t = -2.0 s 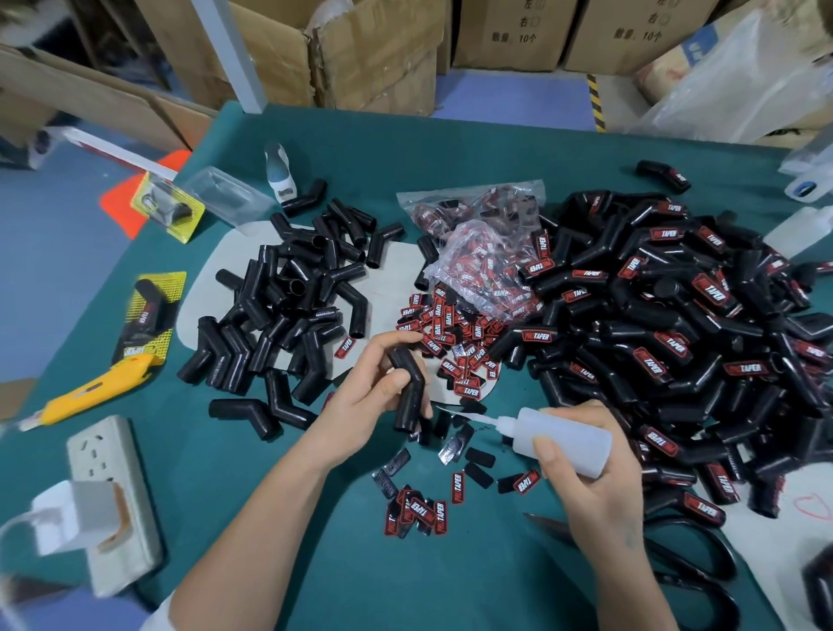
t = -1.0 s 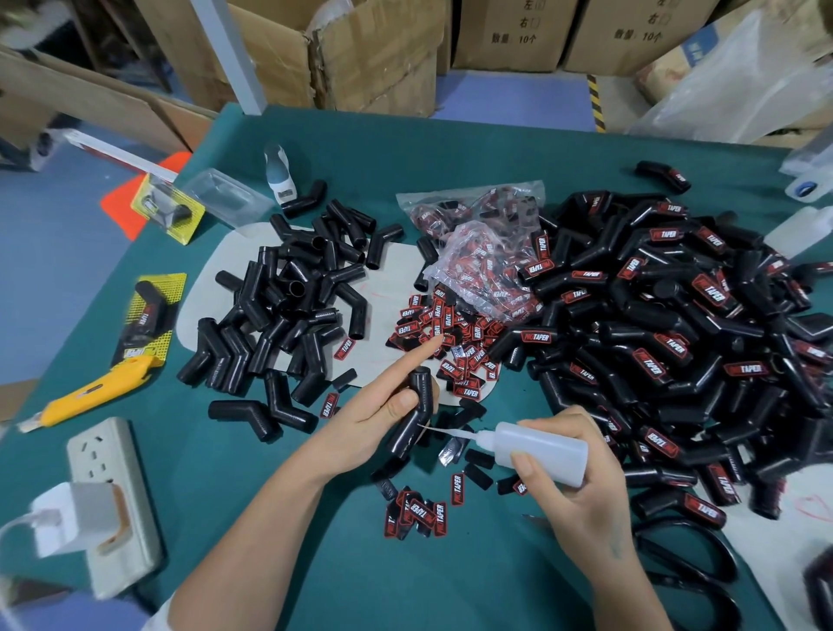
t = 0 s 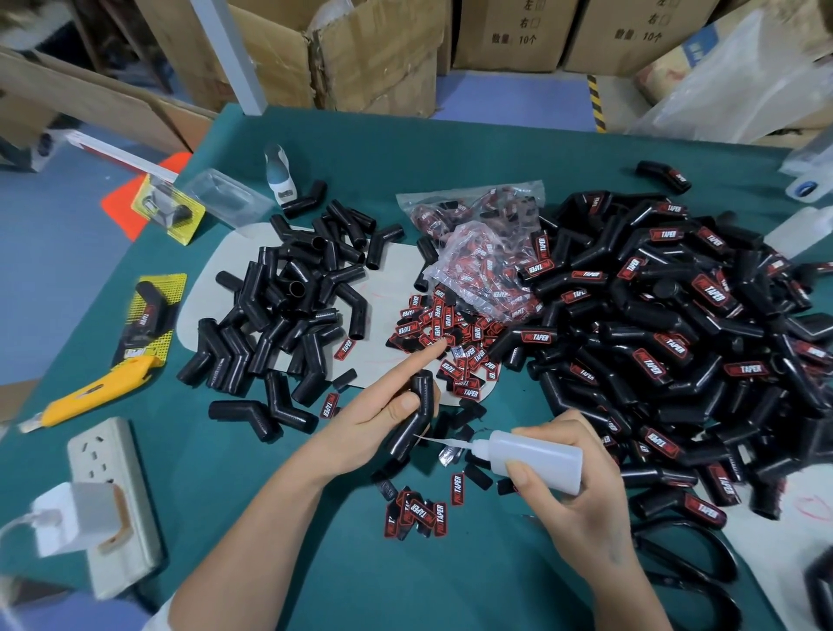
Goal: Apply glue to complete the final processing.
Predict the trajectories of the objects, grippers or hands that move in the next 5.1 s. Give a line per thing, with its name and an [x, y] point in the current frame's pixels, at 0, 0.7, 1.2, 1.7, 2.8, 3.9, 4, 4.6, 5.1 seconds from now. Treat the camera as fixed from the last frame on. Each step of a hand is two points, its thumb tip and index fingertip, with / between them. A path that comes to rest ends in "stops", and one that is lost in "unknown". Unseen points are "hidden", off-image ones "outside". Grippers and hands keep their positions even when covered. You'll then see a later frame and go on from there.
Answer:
right hand: [515, 458]/[518, 435] [518, 458]/[523, 432] [512, 461]/[518, 437] [513, 461]/[518, 435] [503, 468]/[509, 443] stops

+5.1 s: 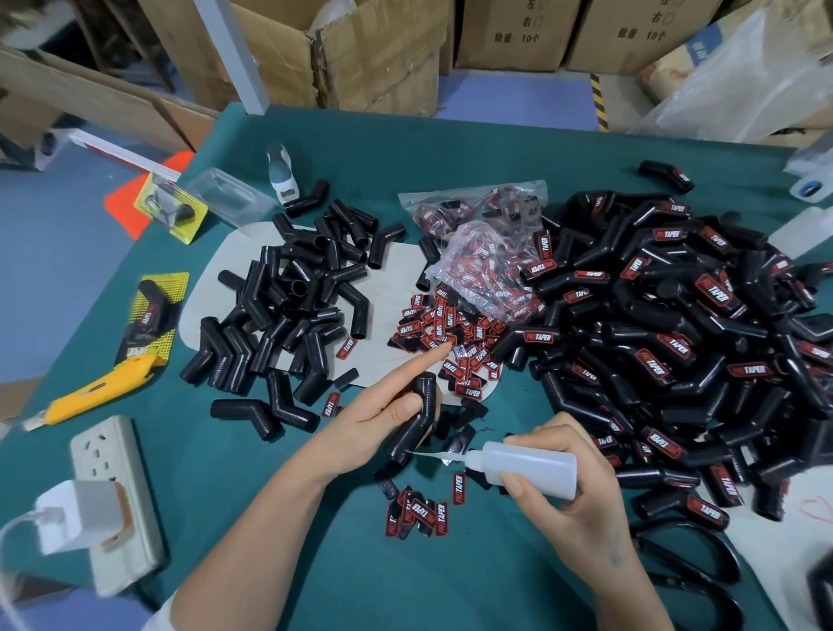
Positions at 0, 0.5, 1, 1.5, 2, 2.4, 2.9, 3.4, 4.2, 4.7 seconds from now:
black angled rubber sleeve: [422, 416] [420, 413] [421, 414] [420, 412] [429, 389] [434, 386] [426, 372] [419, 375] [416, 375] [411, 374]
white needle-tip glue bottle: [527, 468] [530, 470] [538, 461] [538, 458] [561, 410] [530, 390] stops
red TAPER label: hidden hidden hidden hidden hidden hidden hidden hidden [456, 411] [455, 428]
left hand: [431, 391]/[448, 345] [427, 387]/[443, 342] [422, 388]/[433, 343] [422, 384]/[431, 341] [419, 378]/[423, 331] [428, 395]/[434, 371] [410, 386]/[418, 362] [410, 387]/[412, 362] [408, 386]/[413, 362] [403, 380]/[408, 360]
right hand: [503, 470]/[510, 445] [506, 471]/[512, 444] [517, 461]/[521, 435] [519, 458]/[525, 431] [548, 411]/[575, 393] [513, 397]/[536, 381] [539, 408]/[567, 387] [496, 481]/[483, 437] [466, 439]/[465, 428] [463, 433]/[454, 422]

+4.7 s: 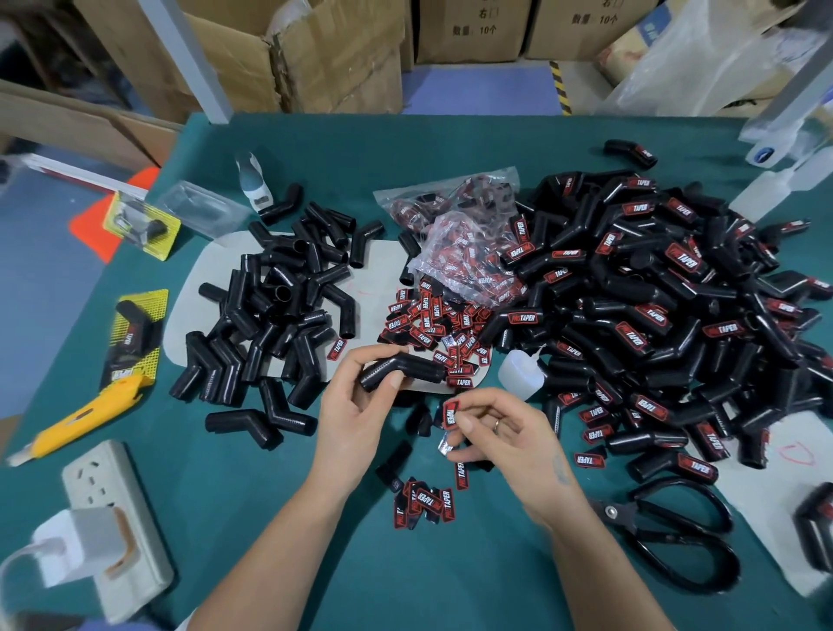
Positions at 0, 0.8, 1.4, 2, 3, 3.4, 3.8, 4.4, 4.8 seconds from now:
black angled rubber sleeve: [402, 366] [418, 390] [421, 388] [420, 389] [420, 388] [420, 383] [419, 382] [409, 379] [419, 387]
red TAPER label: [450, 412] [449, 403] [439, 405] [437, 403] [434, 401] [436, 397] [436, 395] [427, 385] [438, 392]
left hand: [395, 372]/[398, 352] [413, 392]/[409, 346] [417, 397]/[423, 364] [422, 400]/[428, 362] [423, 400]/[428, 364] [420, 394]/[419, 356] [421, 392]/[413, 354] [415, 386]/[393, 353] [424, 398]/[413, 371]
right hand: [458, 416]/[449, 406] [457, 407]/[465, 403] [449, 402]/[452, 400] [442, 407]/[449, 404] [441, 410]/[447, 406] [456, 397]/[455, 393] [445, 403]/[449, 405] [455, 396]/[451, 390] [444, 402]/[446, 405]

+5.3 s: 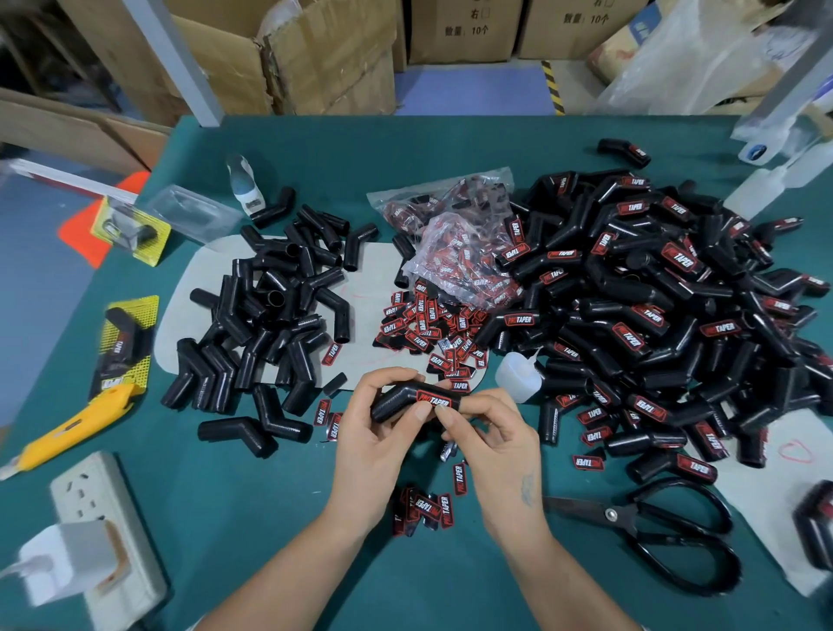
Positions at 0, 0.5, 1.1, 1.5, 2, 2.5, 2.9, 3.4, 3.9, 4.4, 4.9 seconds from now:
black angled rubber sleeve: [414, 394] [413, 395] [417, 397] [419, 400] [418, 401] [420, 406] [429, 435] [429, 441] [426, 413] [426, 409] [426, 405]
red TAPER label: [435, 399] [435, 400] [437, 402] [440, 404] [440, 406] [443, 411] [447, 449] [449, 456] [446, 424] [445, 417] [446, 412]
left hand: [424, 401]/[413, 375] [422, 400]/[411, 377] [424, 398]/[413, 376] [427, 403]/[417, 378] [428, 405]/[415, 383] [428, 411]/[419, 390] [428, 427]/[424, 395] [433, 432]/[426, 411] [435, 420]/[429, 391] [435, 418]/[427, 390] [432, 411]/[428, 388]
right hand: [442, 408]/[443, 411] [438, 412]/[438, 406] [444, 409]/[445, 412] [440, 412]/[438, 412] [441, 410]/[438, 412] [445, 416]/[442, 418] [452, 432]/[449, 433] [453, 431]/[450, 429] [451, 423]/[448, 414] [449, 417]/[444, 415] [445, 411]/[439, 415]

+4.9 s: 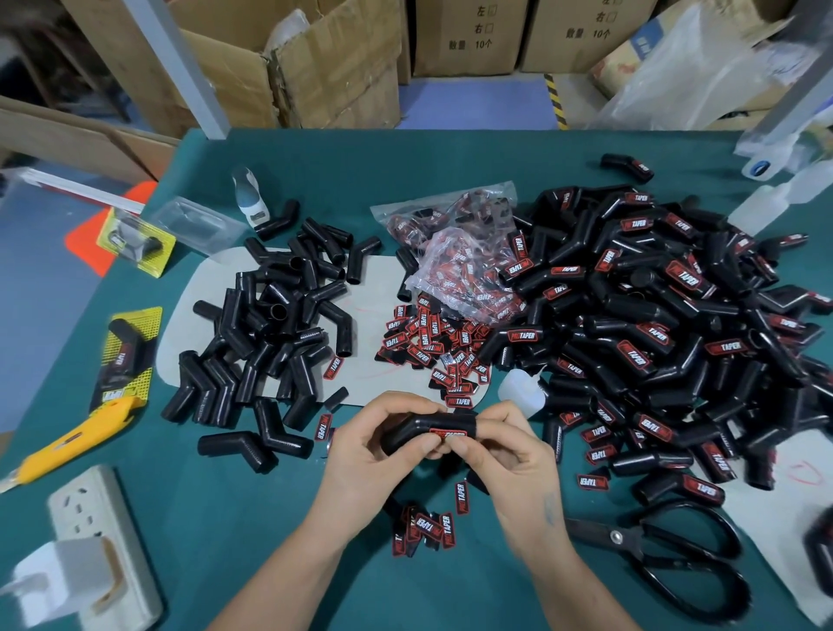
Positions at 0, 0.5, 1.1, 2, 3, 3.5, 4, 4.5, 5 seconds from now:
left hand: [434, 430]/[430, 406] [436, 432]/[429, 409] [437, 433]/[427, 413] [435, 429]/[432, 417] [434, 428]/[449, 425] [438, 430]/[450, 421] stops
right hand: [447, 431]/[441, 434] [447, 439]/[445, 438] [448, 440]/[448, 444] [456, 425]/[456, 451] [469, 418]/[460, 457] [462, 421]/[455, 447] [465, 421]/[460, 451] [467, 420]/[467, 461] [463, 419]/[455, 450]

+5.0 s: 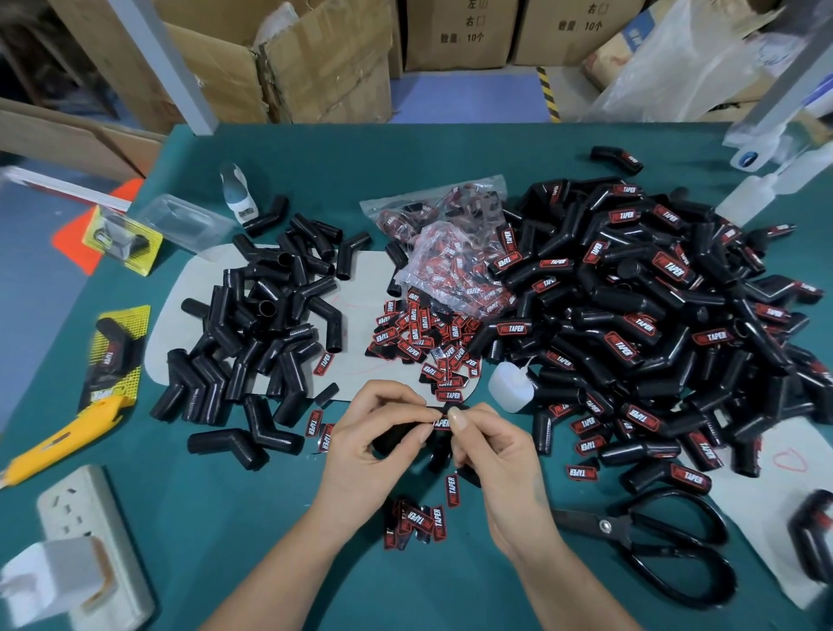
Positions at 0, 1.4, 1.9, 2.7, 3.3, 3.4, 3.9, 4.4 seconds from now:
left hand: [426, 422]/[435, 411] [421, 421]/[440, 402] [420, 421]/[440, 403] [422, 423]/[441, 404] [421, 425]/[420, 412] [421, 426]/[423, 415] [419, 423]/[424, 414] [419, 428]/[418, 417]
right hand: [453, 413]/[445, 444] [448, 416]/[433, 422] [449, 420]/[433, 423] [450, 422]/[437, 430] [450, 430]/[465, 414] [449, 433]/[457, 411] [454, 429]/[444, 417] [453, 429]/[445, 417]

